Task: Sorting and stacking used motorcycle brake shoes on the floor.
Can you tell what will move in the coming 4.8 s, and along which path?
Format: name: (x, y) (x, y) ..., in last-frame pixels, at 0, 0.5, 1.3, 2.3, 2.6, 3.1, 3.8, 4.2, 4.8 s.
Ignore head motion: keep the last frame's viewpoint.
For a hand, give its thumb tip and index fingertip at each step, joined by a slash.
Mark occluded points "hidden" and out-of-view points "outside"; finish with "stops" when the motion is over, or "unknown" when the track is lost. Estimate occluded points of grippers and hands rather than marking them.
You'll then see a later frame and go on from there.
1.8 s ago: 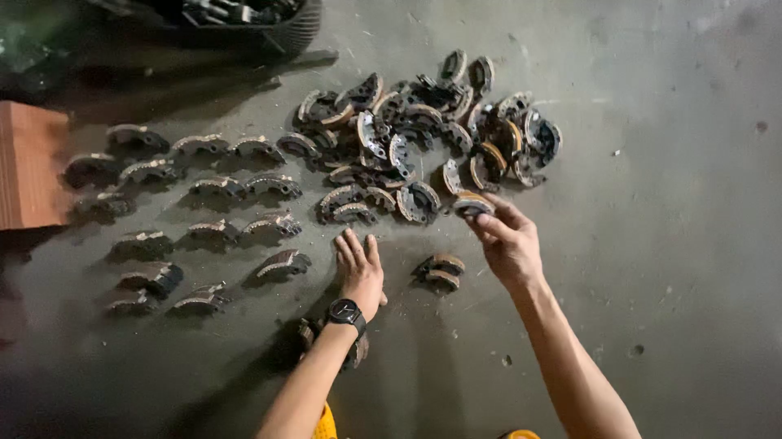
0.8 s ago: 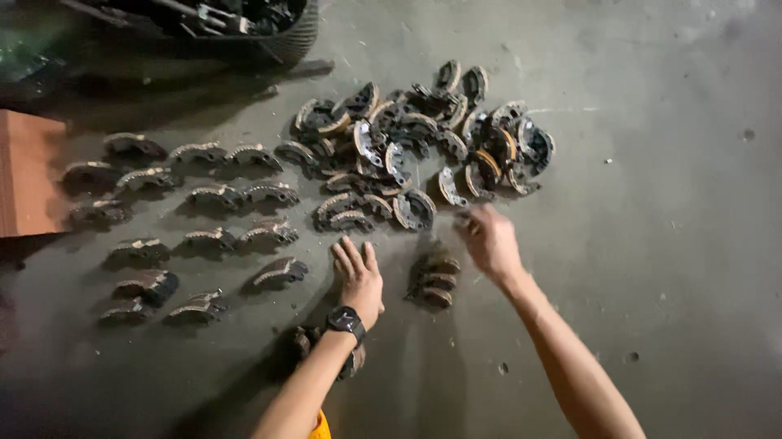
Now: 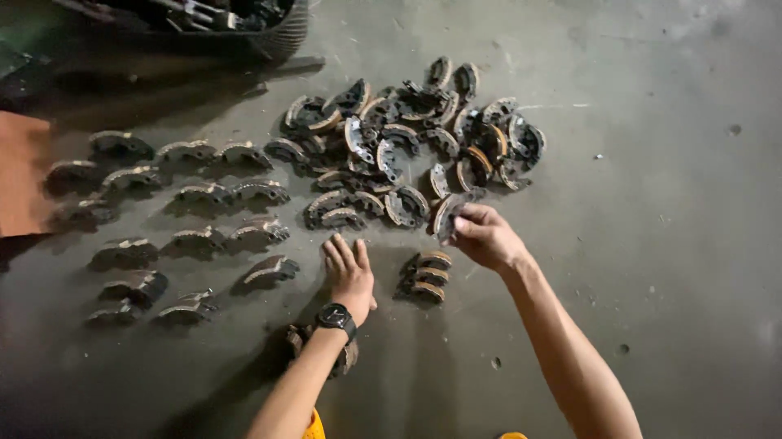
worn brake shoe: hidden hidden hidden hidden hidden (398, 101) (396, 110) (496, 176) (424, 256)
grey brake shoe: (445, 216) (465, 228) hidden (494, 204) stops
left hand: (372, 304)/(356, 240) (374, 300)/(356, 237) (369, 299)/(356, 236) (369, 299)/(356, 235) (369, 300)/(355, 236) (367, 299)/(356, 236) (368, 298)/(355, 237) (370, 302)/(355, 238) (367, 285)/(358, 240)
right hand: (459, 220)/(445, 218) (464, 236)/(473, 225) (442, 147)/(455, 123) (482, 141)/(483, 142) (470, 121)/(474, 103) (398, 121)/(382, 99) (404, 114)/(405, 102) (481, 185)/(483, 169) (423, 256)/(419, 248)

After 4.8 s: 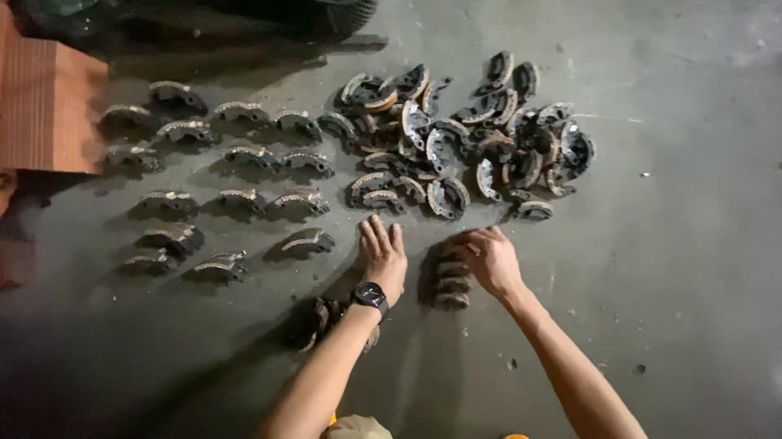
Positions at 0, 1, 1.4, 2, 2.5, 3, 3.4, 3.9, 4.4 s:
worn brake shoe: hidden hidden hidden hidden hidden hidden (364, 117) (412, 114) (467, 241)
orange-lined brake shoe: (409, 118) (472, 107) (498, 116) hidden hidden hidden hidden hidden hidden
orange-lined brake shoe: (380, 102) (380, 102) (380, 102) (380, 102) (380, 102) (385, 67) hidden hidden hidden
left hand: (395, 270)/(392, 224) (387, 254)/(394, 224) (390, 256)/(392, 225) (398, 279)/(395, 225) (391, 251)/(393, 223) (388, 247)/(390, 220) (392, 248)/(391, 221) (388, 245)/(387, 222) (402, 284)/(395, 221)
right hand: (460, 248)/(456, 240) (477, 121)/(486, 116) (508, 123)/(507, 130) (441, 149)/(442, 122) (381, 148)/(375, 121) (400, 81)/(396, 59) (372, 123)/(374, 121) (412, 135)/(412, 117) (487, 233)/(483, 220)

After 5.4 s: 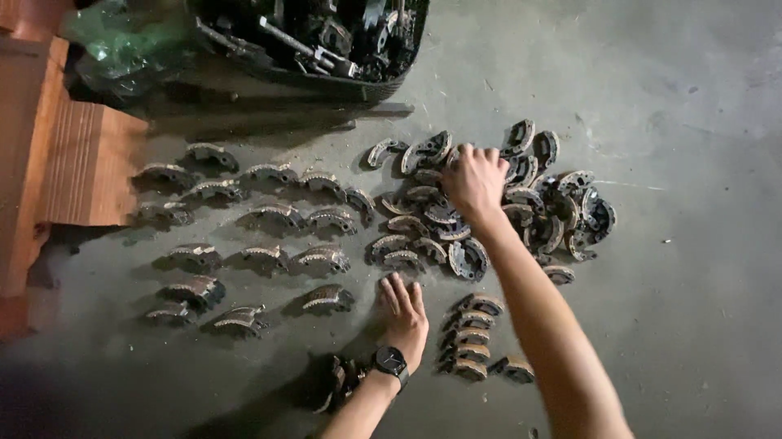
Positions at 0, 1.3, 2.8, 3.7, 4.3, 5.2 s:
worn brake shoe: (457, 159) (516, 352) (511, 365) stops
worn brake shoe: (404, 260) (404, 260) (404, 260) (403, 258) (423, 211) hidden
left hand: (407, 314)/(413, 283) (417, 343)/(411, 280) (412, 343)/(409, 278) (410, 312)/(413, 283) (408, 314)/(411, 283) (415, 349)/(412, 285)
right hand: (442, 164)/(460, 148) (515, 380)/(524, 335) (537, 359)/(537, 338) (406, 269)/(404, 252) (418, 230)/(434, 214) (458, 242)/(457, 236)

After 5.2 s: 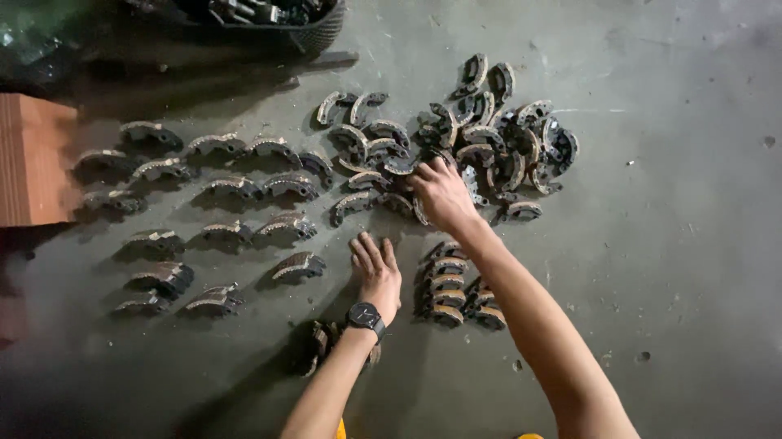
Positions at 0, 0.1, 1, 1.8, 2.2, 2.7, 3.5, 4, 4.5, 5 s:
worn brake shoe: (440, 159) (433, 160) (499, 264) hidden hidden (499, 270) stops
grey brake shoe: hidden hidden hidden hidden (381, 141) (397, 139) (344, 129) stops
silver brake shoe: hidden hidden (427, 210) (427, 210) (427, 210) (427, 210) (427, 210) (423, 206) (410, 156) (400, 188)
left hand: (395, 302)/(382, 240) (395, 302)/(383, 239) (393, 298)/(381, 238) (390, 288)/(385, 242) (384, 268)/(384, 239) (383, 271)/(384, 238) (386, 268)/(384, 240) (385, 267)/(382, 241) (395, 301)/(384, 241) (393, 304)/(382, 239)
right hand: (422, 189)/(420, 183) (420, 191)/(416, 182) (504, 262)/(505, 250) (390, 138)/(409, 132) (374, 143)/(385, 148) (404, 144)/(411, 151) (448, 206)/(462, 198) (433, 225)/(457, 206) (402, 162)/(419, 124) (431, 167)/(442, 129)

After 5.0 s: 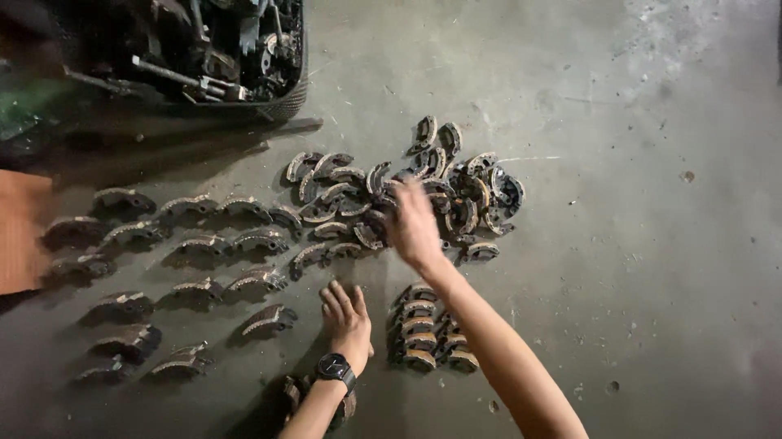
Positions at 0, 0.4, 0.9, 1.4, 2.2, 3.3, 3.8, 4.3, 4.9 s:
dark brake shoe: hidden hidden hidden hidden (515, 193) (515, 193) (515, 193) (504, 183) (486, 292)
orange-lined brake shoe: (480, 191) (480, 191) (480, 191) (480, 191) (481, 195) (337, 210) hidden hidden hidden
orange-lined brake shoe: hidden hidden hidden hidden hidden hidden (461, 236) (351, 215) (351, 215)
right hand: (391, 215)/(399, 181) (367, 237)/(372, 196) (458, 209)/(490, 203) (399, 252)/(407, 234) (473, 209)/(501, 204) (467, 257)/(481, 209) (445, 245)/(456, 244) (483, 209)/(491, 195) (490, 298)/(494, 274)

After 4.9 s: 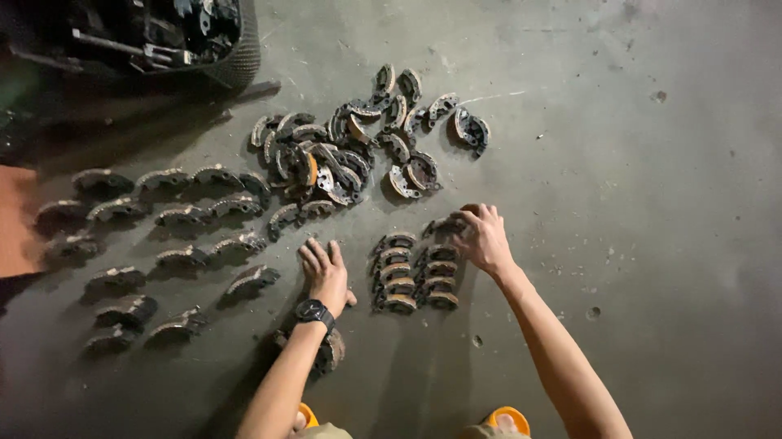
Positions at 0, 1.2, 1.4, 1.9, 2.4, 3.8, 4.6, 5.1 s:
dark brake shoe: (479, 134) (468, 205) (460, 219) (448, 227) stops
silver brake shoe: (462, 124) (462, 124) (462, 124) (462, 124) (400, 140) (371, 157) stops
grey brake shoe: (441, 106) (441, 106) (441, 106) (441, 106) (441, 106) (441, 106) (425, 127) (427, 266)
orange-lined brake shoe: (401, 183) (401, 183) (401, 183) (401, 183) (401, 183) (393, 193) (375, 131) (375, 131)
right hand: (456, 235)/(457, 211) (467, 205)/(467, 190) (457, 222)/(460, 212) (466, 155)/(478, 142) (420, 141)/(421, 120) (397, 194)/(400, 191) (433, 128)/(442, 136) (413, 270)/(416, 265)

